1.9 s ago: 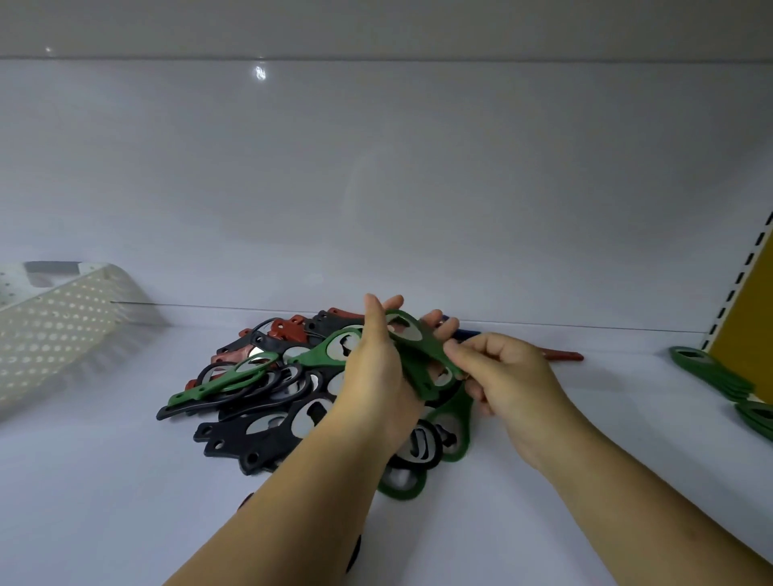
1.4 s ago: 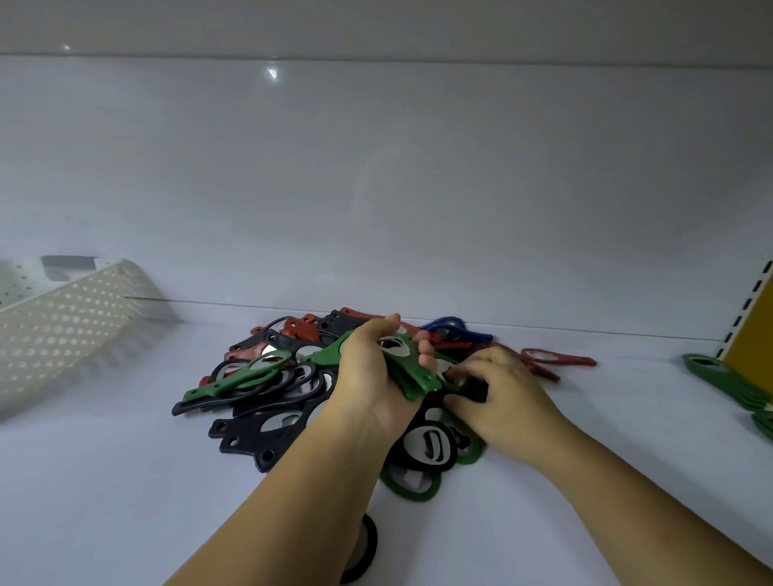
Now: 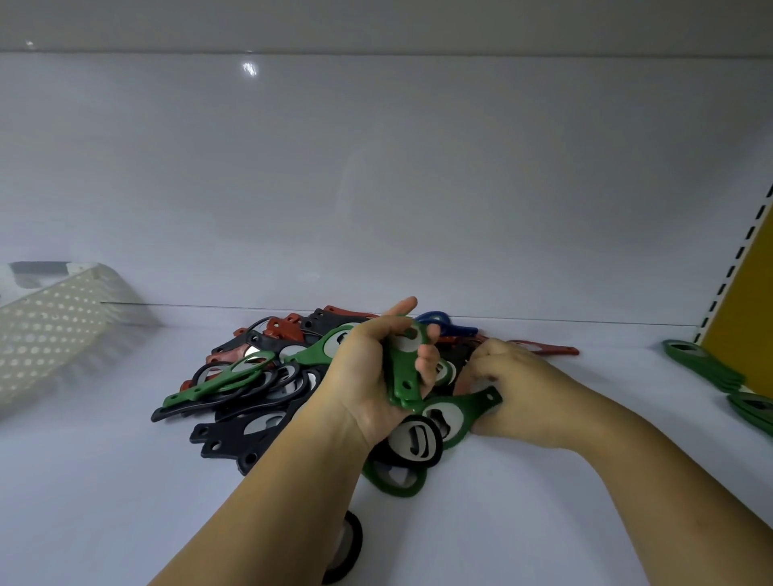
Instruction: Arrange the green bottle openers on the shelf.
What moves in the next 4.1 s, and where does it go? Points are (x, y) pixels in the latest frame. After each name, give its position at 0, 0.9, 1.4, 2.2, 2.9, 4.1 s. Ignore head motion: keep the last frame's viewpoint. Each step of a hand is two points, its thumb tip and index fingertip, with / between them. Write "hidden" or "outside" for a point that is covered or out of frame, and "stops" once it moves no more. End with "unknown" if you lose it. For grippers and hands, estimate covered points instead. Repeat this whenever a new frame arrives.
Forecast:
stack of green bottle openers: (406, 362) (422, 363) (475, 359) (494, 384) (464, 367) (641, 353)
left hand: (417, 324)/(426, 299) (433, 310)/(432, 302) (522, 354)/(503, 324) (523, 411)/(520, 329) (485, 354)/(475, 314) (536, 416)/(546, 363)
right hand: (458, 421)/(441, 395) (436, 372)/(444, 387) (459, 424)/(441, 394) (469, 440)/(490, 442) (464, 418)/(482, 429) (652, 382)/(672, 372)

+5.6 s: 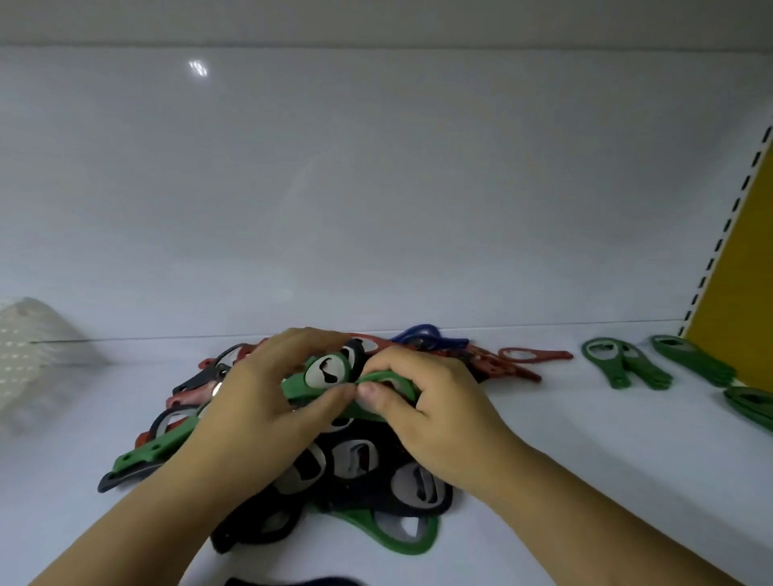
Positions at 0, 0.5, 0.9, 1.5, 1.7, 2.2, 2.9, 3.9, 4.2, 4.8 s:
stack of green bottle openers: (374, 394) (266, 363) (236, 384) (262, 412) (260, 418) (286, 473) (165, 378) (62, 356) (90, 357) (55, 352)
green bottle opener: (386, 526) (386, 526) (386, 526) (396, 506) (389, 445) hidden hidden hidden hidden hidden
green bottle opener: (157, 447) (157, 447) (157, 447) (157, 447) (157, 447) (157, 447) hidden (179, 425) (199, 408) hidden
left hand: (350, 381)/(367, 354) (293, 350)/(298, 350) (276, 363)/(283, 348) (299, 371)/(321, 361) (301, 365)/(328, 362) (364, 454)/(387, 435) (184, 323)/(214, 320) (103, 299)/(139, 293) (131, 315)/(122, 290) (135, 309)/(104, 278)
right hand: (356, 379)/(353, 377) (367, 419)/(370, 408) (381, 447)/(375, 398) (397, 548)/(386, 494) (387, 431)/(398, 460) (364, 402)/(356, 385) (334, 343)/(340, 338) (220, 411)/(191, 384) (234, 384)/(228, 390) (212, 393)/(201, 376)

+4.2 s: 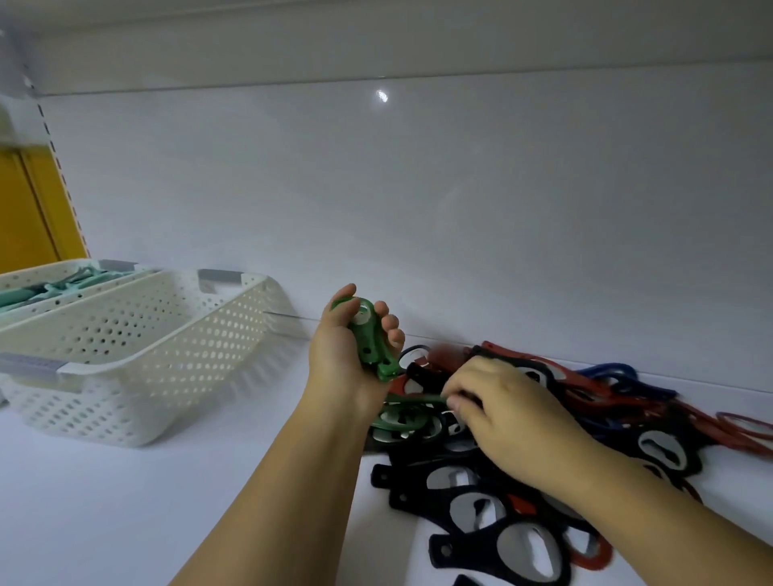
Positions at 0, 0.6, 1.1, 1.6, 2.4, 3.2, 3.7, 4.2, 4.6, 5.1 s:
stack of green bottle openers: (372, 338) (356, 332) (382, 354) (514, 411) outside outside outside outside outside outside
green bottle opener: (399, 422) (399, 422) (468, 384) hidden hidden hidden hidden hidden hidden hidden
left hand: (365, 305)/(361, 282) (376, 301)/(355, 270) (393, 306)/(395, 310) (562, 384)/(562, 318) outside outside outside outside outside outside
right hand: (444, 384)/(433, 388) (434, 389)/(419, 370) (477, 341)/(462, 347) (554, 308)/(549, 283) outside outside outside outside outside outside

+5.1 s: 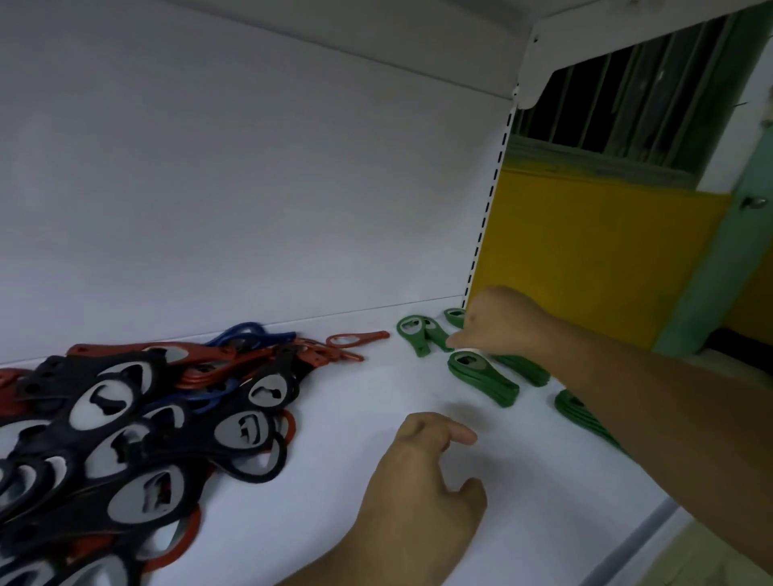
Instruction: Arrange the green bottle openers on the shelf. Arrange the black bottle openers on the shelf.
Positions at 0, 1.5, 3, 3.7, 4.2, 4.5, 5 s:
left hand: (479, 466)/(489, 442) (477, 446)/(479, 441) (475, 471)/(489, 464) (478, 469)/(489, 460) outside outside outside
right hand: (447, 342)/(483, 330) (439, 317)/(466, 313) (476, 389)/(503, 384) (382, 391)/(403, 405) (372, 393)/(384, 415) stops

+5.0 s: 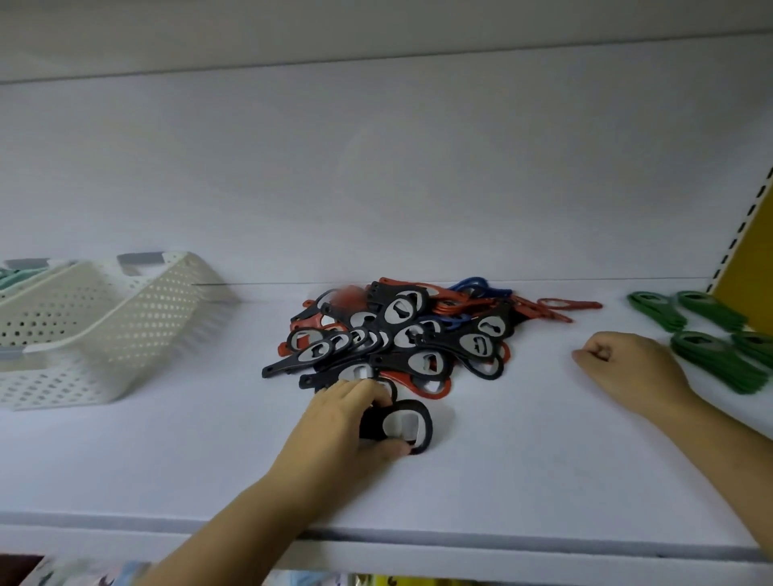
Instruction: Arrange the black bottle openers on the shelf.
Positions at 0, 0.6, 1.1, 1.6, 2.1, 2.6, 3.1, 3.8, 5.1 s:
stack of black bottle openers: (394, 424) (369, 407) (431, 359) (441, 400) (424, 389) (438, 406) (454, 408) (651, 412) (768, 455)
black bottle opener: (465, 346) (465, 346) (472, 346) (452, 384) hidden hidden hidden hidden hidden
black bottle opener: hidden hidden hidden hidden (465, 349) (472, 374) hidden hidden hidden
left hand: (413, 443)/(397, 408) (371, 378)/(364, 388) (423, 341)/(450, 341) (448, 349)/(476, 355) (435, 385)/(441, 374) (434, 346)/(470, 376) (455, 399)/(459, 379) (615, 386)/(629, 382) (731, 480)/outside
right hand: (575, 351)/(585, 368) (560, 347)/(580, 366) (466, 351)/(470, 326) (452, 359)/(440, 328) (467, 361)/(460, 332) (469, 333)/(464, 344) (465, 328)/(475, 347) (574, 454)/(576, 439) (674, 480)/(658, 466)

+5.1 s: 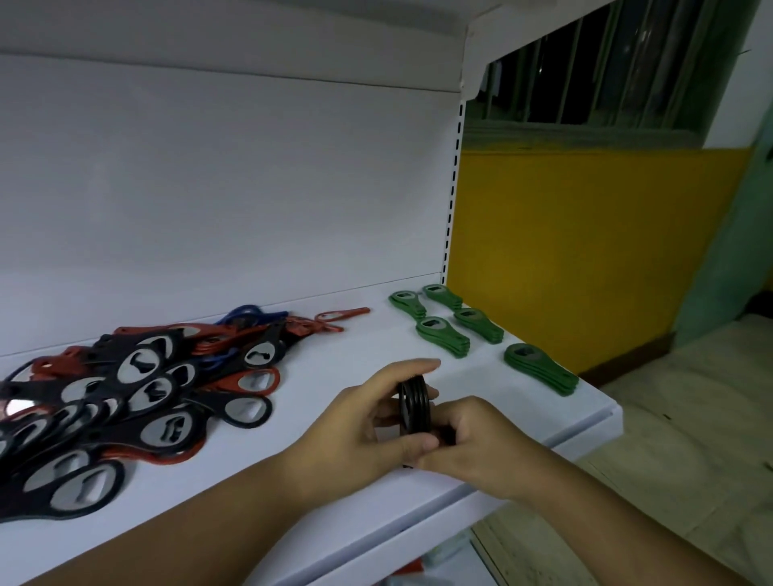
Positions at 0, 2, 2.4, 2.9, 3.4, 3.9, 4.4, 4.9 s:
black bottle opener: hidden hidden hidden hidden (59, 413) (59, 413) outside outside
pile of black and red bottle openers: (133, 399) (114, 402) (62, 415) outside outside stops
left hand: (433, 437)/(442, 362) (284, 416)/(283, 360) (143, 443)/(152, 382) (77, 436)/(78, 389) outside/(17, 395) outside outside outside
right hand: (400, 454)/(393, 446) (295, 304)/(321, 308) (178, 339)/(206, 331) (130, 375)/(155, 358) (153, 360)/(158, 370) (80, 447)/(62, 442) (23, 475)/outside outside

